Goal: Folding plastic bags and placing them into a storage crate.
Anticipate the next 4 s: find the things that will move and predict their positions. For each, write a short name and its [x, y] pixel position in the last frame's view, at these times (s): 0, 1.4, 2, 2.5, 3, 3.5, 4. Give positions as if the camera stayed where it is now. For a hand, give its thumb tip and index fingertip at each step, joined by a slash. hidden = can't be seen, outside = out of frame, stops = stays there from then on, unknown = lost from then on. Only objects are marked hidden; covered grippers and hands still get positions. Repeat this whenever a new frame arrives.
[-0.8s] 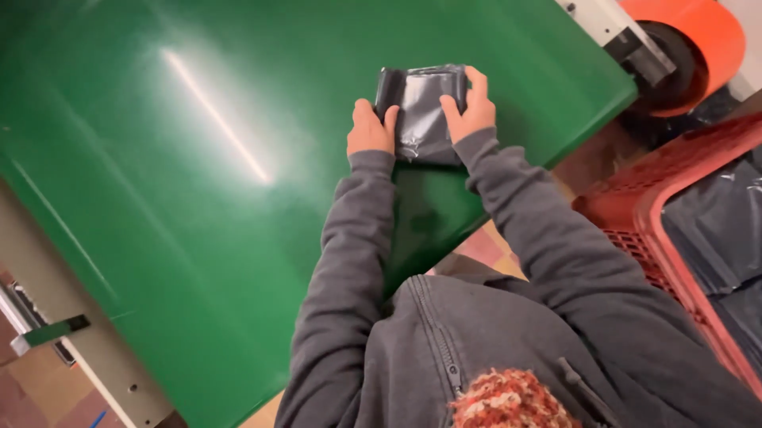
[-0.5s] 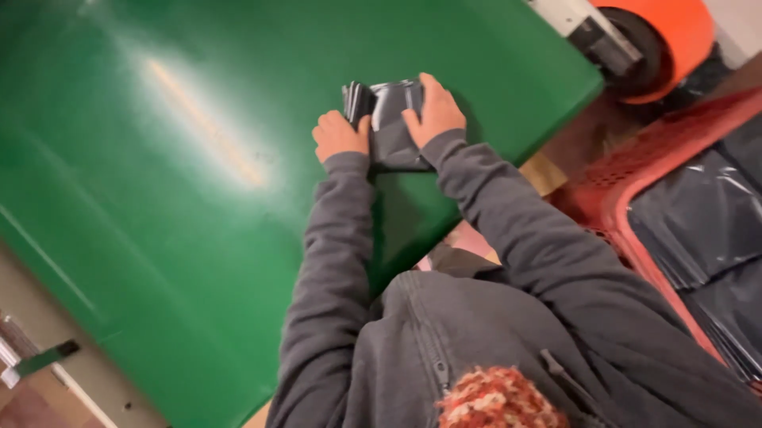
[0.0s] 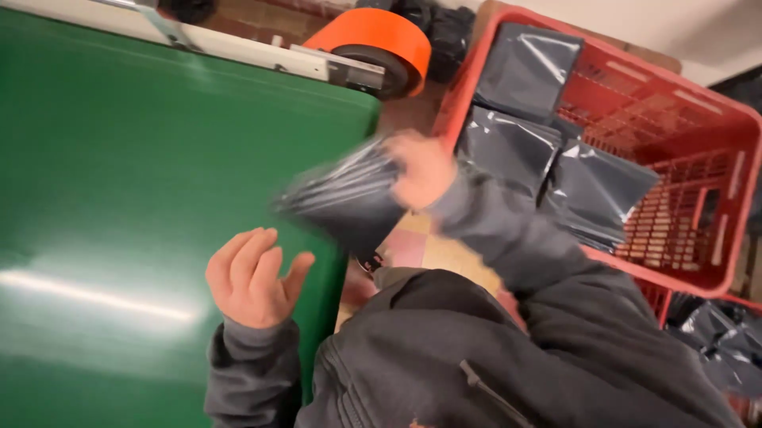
dark gray plastic bag: hidden [226, 219] [205, 294] [217, 268] [234, 253] [233, 270] [243, 257]
left hand: [301, 250]/[274, 247] [317, 311]/[280, 294] [254, 406]/[250, 397] [119, 313]/[118, 312] [161, 311]/[158, 303] [171, 345]/[205, 301] [262, 328]/[250, 329]
right hand: [396, 173]/[381, 152] [324, 174]/[336, 138] [345, 201]/[330, 198] [182, 185]/[185, 174] [184, 196]/[173, 177] [277, 224]/[260, 230] [277, 281]/[266, 273]

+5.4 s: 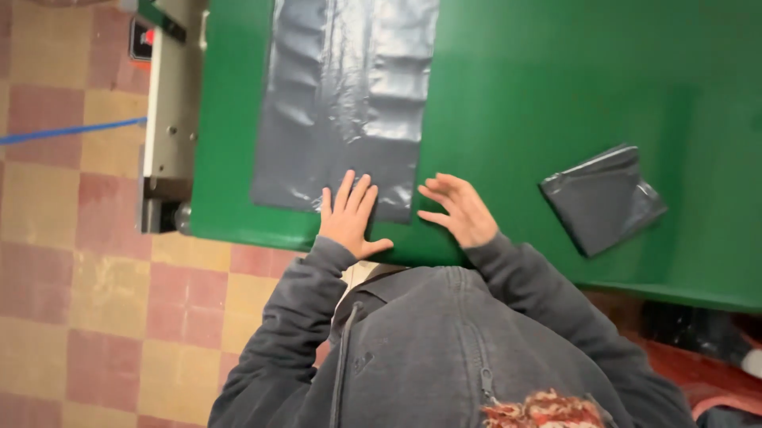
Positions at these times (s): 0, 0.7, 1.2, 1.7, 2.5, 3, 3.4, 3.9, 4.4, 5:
dark gray plastic bag: [601, 200] [601, 200] [601, 200] [601, 200] [601, 200] [601, 200] [601, 200] [601, 200] [599, 194] outside
dark gray plastic bag: [348, 95] [359, 87] [404, 98] [414, 76] [395, 113] [443, 153] [451, 149] [598, 192] [618, 196] outside
left hand: [393, 242]/[373, 186] [343, 217]/[342, 191] [328, 43]/[321, 38] outside [324, 96]/[315, 68] [409, 193]/[410, 188] [438, 120]/[417, 122] [583, 164]/[568, 150] [620, 179]/[620, 155] [750, 338]/outside
right hand: [469, 196]/[447, 176] [418, 196]/[403, 185] [495, 101]/[502, 77] [478, 14]/outside [457, 147]/[451, 136] [410, 210]/[400, 187] [466, 171]/[456, 166] [619, 198]/[655, 195] [653, 208]/[709, 204] outside

